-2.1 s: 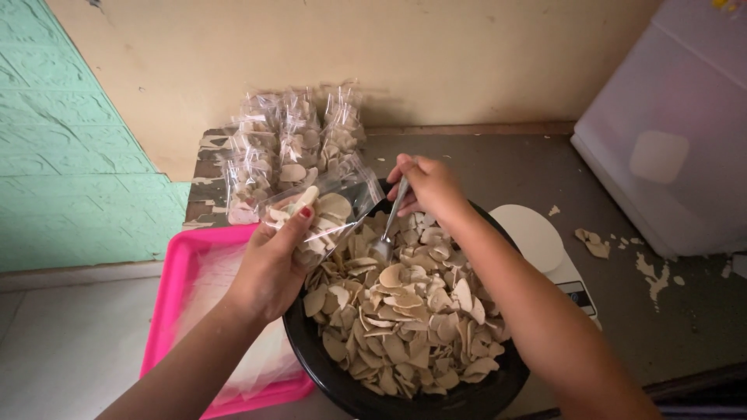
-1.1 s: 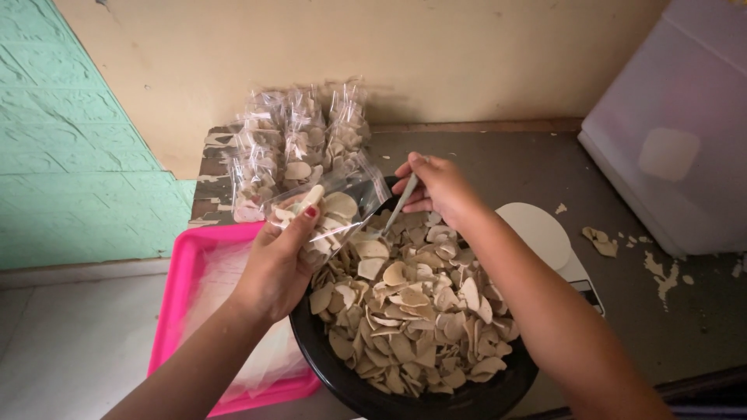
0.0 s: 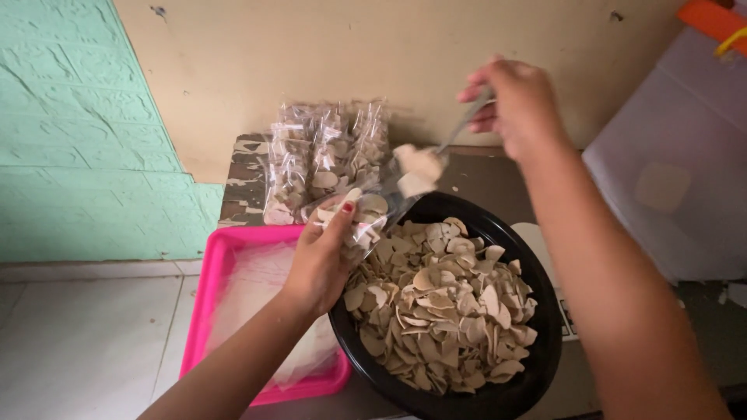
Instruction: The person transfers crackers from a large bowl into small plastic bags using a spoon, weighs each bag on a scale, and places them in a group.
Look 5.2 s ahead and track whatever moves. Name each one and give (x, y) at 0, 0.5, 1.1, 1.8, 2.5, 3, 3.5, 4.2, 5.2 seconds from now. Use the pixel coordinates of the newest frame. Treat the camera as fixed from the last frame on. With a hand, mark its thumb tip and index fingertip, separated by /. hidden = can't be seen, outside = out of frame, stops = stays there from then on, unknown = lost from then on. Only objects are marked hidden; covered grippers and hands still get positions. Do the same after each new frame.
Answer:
metal spoon: (452, 135) (436, 152) (457, 149) (545, 152) (496, 181) (480, 196) (475, 197) hidden hidden
clear plastic bag filled with crackers: (362, 217) (370, 207) (365, 208) (383, 204) (380, 212) (373, 216) (382, 219) (433, 170) (532, 177)
black bowl of crackers: (445, 308) (445, 308) (445, 308) (445, 308) (445, 308) (445, 308) (445, 308) (445, 308) (435, 290)
left hand: (348, 210)/(358, 207) (352, 216)/(353, 207) (346, 206)/(359, 213) (365, 209)/(375, 204) (365, 212)/(364, 200) (363, 217)/(363, 204) (358, 221)/(361, 209) (396, 154)/(418, 145) (360, 229)/(351, 195)
right hand: (490, 59)/(471, 78) (485, 91)/(462, 107) (522, 94)/(496, 106) (663, 109)/(617, 96) (545, 140)/(507, 135) (534, 156)/(491, 155) (512, 191)/(488, 173) (459, 225)/(469, 187) (560, 176)/(566, 168)

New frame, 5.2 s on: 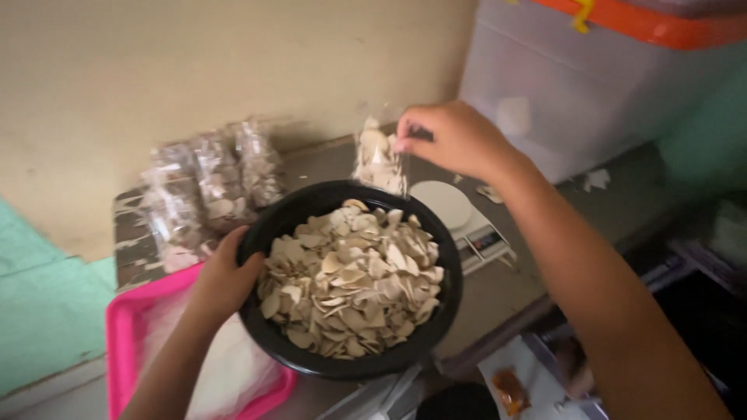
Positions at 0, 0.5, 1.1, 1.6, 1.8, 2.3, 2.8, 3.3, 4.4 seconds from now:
clear plastic bag filled with crackers: (379, 159) (441, 173) (432, 199) (435, 206) (439, 209) (444, 209) (447, 210) (462, 163) (284, 235)
black bowl of crackers: (350, 280) (340, 275) (332, 274) (341, 282) (350, 282) (354, 281) (356, 282) (375, 276) (390, 306)
left hand: (265, 253)/(249, 225) (245, 274)/(245, 266) (236, 270)/(239, 271) (244, 277)/(231, 266) (246, 285)/(254, 272) (254, 286)/(259, 275) (257, 286)/(263, 276) (281, 275)/(277, 265) (313, 323)/(305, 313)
right hand: (398, 151)/(402, 143) (449, 163)/(454, 167) (450, 197)/(456, 200) (455, 206)/(458, 207) (454, 210)/(464, 220) (463, 206)/(470, 218) (466, 205)/(471, 212) (483, 146)/(495, 145) (296, 208)/(292, 210)

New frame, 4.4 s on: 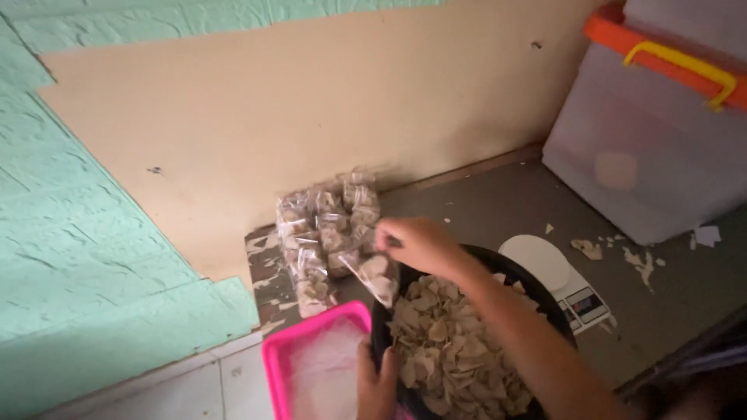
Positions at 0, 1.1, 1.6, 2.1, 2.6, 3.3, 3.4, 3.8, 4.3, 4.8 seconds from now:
clear plastic bag filled with crackers: (373, 272) (356, 249) (354, 234) (346, 239) (360, 236) (354, 232) (365, 235) (365, 235) (365, 235) (371, 227)
black bowl of crackers: (469, 344) (458, 329) (433, 318) (439, 320) (445, 328) (447, 319) (445, 316) (449, 320) (472, 309) (466, 300)
left hand: (391, 352)/(381, 339) (387, 357)/(378, 338) (364, 361)/(355, 348) (361, 365)/(351, 356) (367, 363)/(356, 358) (373, 356)/(363, 343) (373, 353)/(364, 345) (368, 337)/(360, 321) (361, 267)/(367, 248) (397, 249)/(406, 234)
right hand: (386, 247)/(382, 248) (366, 239)/(363, 239) (362, 226)/(360, 225) (348, 226)/(345, 227) (363, 217)/(366, 219) (348, 223)/(353, 208) (342, 212)/(345, 202) (416, 207)/(402, 193) (482, 225)/(488, 217) (488, 227)/(488, 209)

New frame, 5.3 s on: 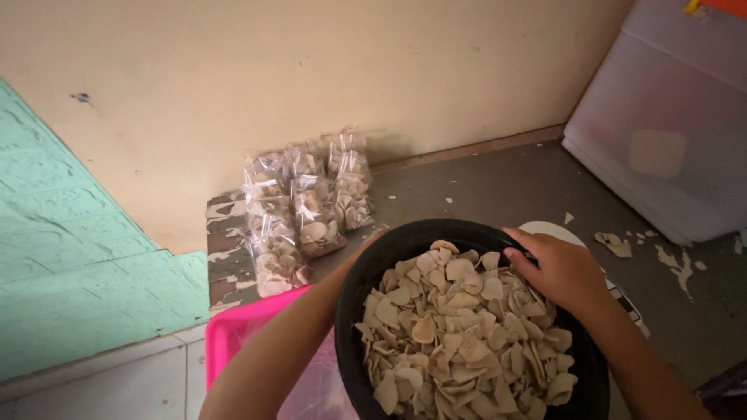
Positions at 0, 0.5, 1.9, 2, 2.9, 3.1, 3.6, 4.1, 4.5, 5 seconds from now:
clear plastic bag filled with crackers: (380, 224) (389, 215) (330, 246) (330, 247) (334, 253) (324, 247) stops
black bowl of crackers: (472, 336) (473, 341) (475, 348) (476, 348) (471, 348) (469, 348) (459, 352) (450, 347) (454, 344) (477, 340)
empty clear plastic bag: hidden hidden hidden hidden hidden hidden hidden (283, 331) (277, 279) (444, 231)
left hand: (402, 262)/(411, 241) (386, 216)/(396, 202) (317, 226)/(319, 223) (314, 224)/(319, 225) (326, 278)/(332, 248) (328, 280)/(341, 232) (282, 374)/(269, 333) (253, 354)/(259, 327) (289, 301)/(189, 255) (430, 279)/(402, 218)
right hand: (506, 251)/(505, 227) (511, 254)/(508, 235) (513, 257)/(510, 239) (514, 258)/(510, 239) (511, 259)/(507, 241) (513, 266)/(511, 245) (507, 263)/(505, 240) (505, 259)/(502, 235) (509, 256)/(505, 233) (653, 201)/(604, 189)

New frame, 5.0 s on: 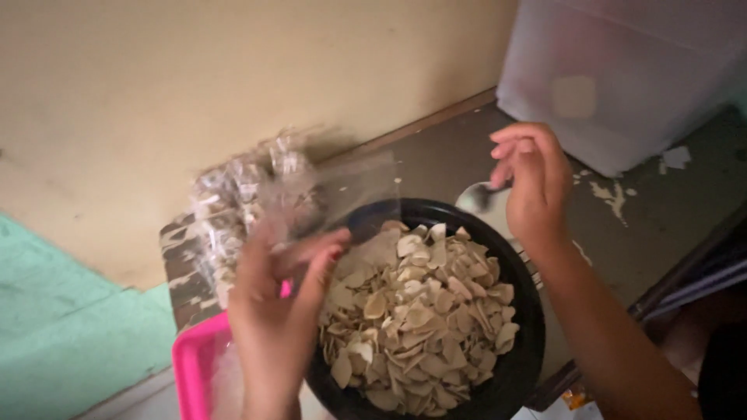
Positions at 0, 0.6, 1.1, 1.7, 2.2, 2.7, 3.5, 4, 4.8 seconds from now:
metal spoon: (486, 194) (469, 163) (455, 146) (464, 178) (491, 191) (469, 207) (436, 197) (442, 211) (451, 222)
empty clear plastic bag: (338, 210) (380, 229) (399, 232) (400, 235) (416, 231) (418, 240) (390, 226) (391, 223) (392, 229)
left hand: (336, 258)/(294, 205) (371, 244)/(378, 231) (383, 252)/(383, 231) (381, 257)/(388, 237) (397, 257)/(397, 244) (406, 262)/(405, 235) (362, 236)/(331, 196) (363, 232)/(370, 211) (362, 232)/(386, 226)
right hand: (530, 142)/(497, 141) (560, 140)/(518, 146) (550, 122)/(516, 130) (568, 148)/(530, 159) (556, 137)/(533, 153) (506, 158)/(492, 180) (508, 166)/(488, 170) (511, 167)/(484, 176) (539, 183)/(493, 200)

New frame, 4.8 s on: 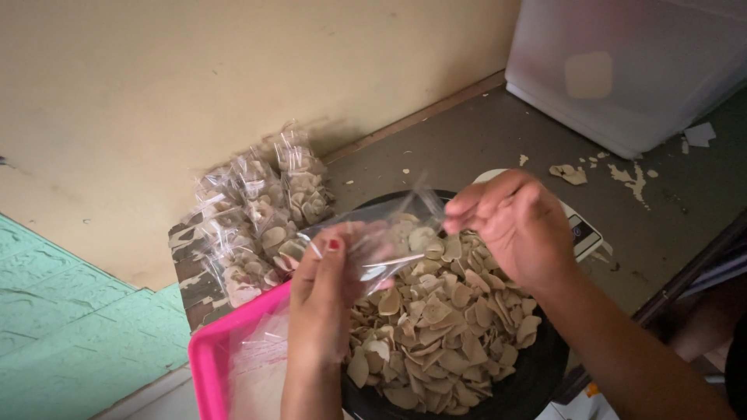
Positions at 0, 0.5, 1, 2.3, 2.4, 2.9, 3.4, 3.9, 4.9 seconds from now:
metal spoon: (430, 233) (499, 190) hidden hidden hidden (432, 226) (430, 229) (425, 223) (451, 184)
empty clear plastic bag: (371, 239) (344, 234) (342, 230) (338, 232) (334, 228) (333, 230) (340, 236) (331, 240) (322, 222)
left hand: (339, 244)/(366, 235) (308, 244)/(336, 231) (294, 245)/(325, 230) (289, 242)/(317, 228) (287, 243)/(315, 226) (281, 242)/(310, 224) (290, 247)/(322, 233) (279, 253)/(314, 237) (265, 246)/(298, 214)
right hand: (524, 188)/(475, 208) (581, 135)/(559, 140) (463, 221)/(466, 229) (445, 220)/(450, 228) (436, 225)/(446, 236) (472, 193)/(452, 206) (433, 217)/(424, 229) (419, 217)/(410, 241) (480, 116)/(466, 143)

